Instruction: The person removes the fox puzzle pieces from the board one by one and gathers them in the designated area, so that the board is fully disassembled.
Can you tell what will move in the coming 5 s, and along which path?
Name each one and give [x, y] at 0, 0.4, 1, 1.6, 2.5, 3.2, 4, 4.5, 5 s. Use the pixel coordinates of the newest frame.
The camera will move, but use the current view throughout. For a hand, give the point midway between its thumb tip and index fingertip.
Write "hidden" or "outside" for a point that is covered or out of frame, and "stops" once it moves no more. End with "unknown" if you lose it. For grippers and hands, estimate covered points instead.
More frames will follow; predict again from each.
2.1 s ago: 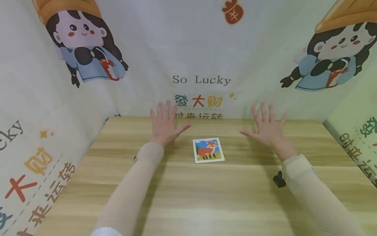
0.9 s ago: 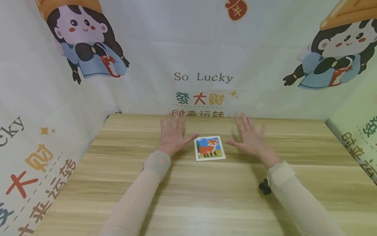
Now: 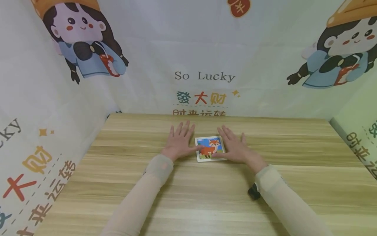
right hand: [209, 139] [202, 145] [200, 147] unknown

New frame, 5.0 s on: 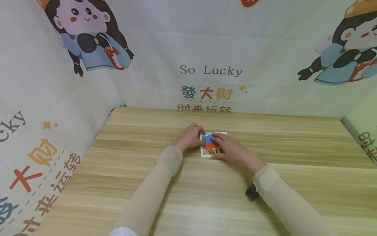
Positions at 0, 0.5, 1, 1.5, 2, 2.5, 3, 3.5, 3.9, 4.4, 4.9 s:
blue and green sky puzzle piece: [206, 138] [206, 138] [206, 138] [206, 138] [206, 138] [206, 138] [205, 138] [206, 138] [200, 134] [184, 130] [166, 127]
left hand: [200, 139] [199, 140] [200, 139] [200, 138] [200, 139] [200, 140] [201, 138] [200, 132] [195, 128] [180, 124] [163, 122]

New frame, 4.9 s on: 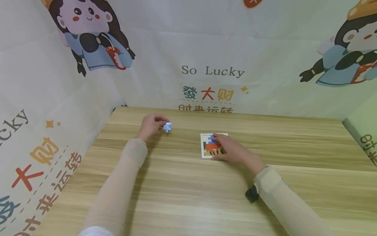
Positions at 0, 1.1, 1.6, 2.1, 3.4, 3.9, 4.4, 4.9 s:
blue and green sky puzzle piece: [167, 127] [144, 133] stops
left hand: [164, 122] [142, 128] [142, 128] [142, 126] [153, 121] [160, 121] [170, 122] [186, 126]

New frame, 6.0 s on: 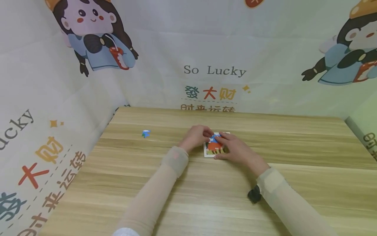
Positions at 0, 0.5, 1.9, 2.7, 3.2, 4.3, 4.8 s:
blue and orange fox-ear puzzle piece: [214, 138] [216, 138] [216, 138] [217, 139] [217, 139] [206, 133] [190, 132]
left hand: [205, 136] [207, 135] [208, 136] [209, 137] [209, 135] [199, 130] [184, 129]

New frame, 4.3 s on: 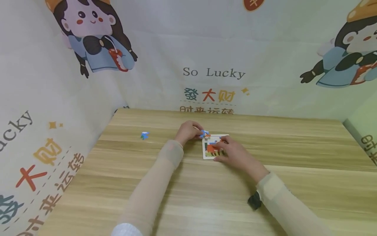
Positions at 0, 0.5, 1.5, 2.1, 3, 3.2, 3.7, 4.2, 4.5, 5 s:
blue and orange fox-ear puzzle piece: [205, 134] [189, 134] [162, 134] [157, 134] stops
left hand: [198, 132] [183, 131] [157, 130] [151, 128] [156, 124] [159, 124] [172, 125] [198, 128] [210, 131] [214, 133]

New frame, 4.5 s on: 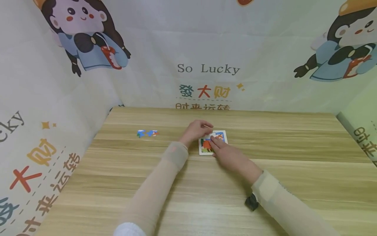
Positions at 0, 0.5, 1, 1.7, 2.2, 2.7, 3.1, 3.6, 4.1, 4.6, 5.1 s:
fox-face corner puzzle piece: [220, 136] [220, 136] [220, 136] [220, 135] [219, 132] [212, 127] [201, 125] [187, 127] [177, 129] [168, 131] [167, 133]
left hand: [206, 128] [210, 130] [210, 129] [212, 131] [211, 127] [205, 123] [195, 121] [182, 123] [172, 124] [164, 127] [157, 123]

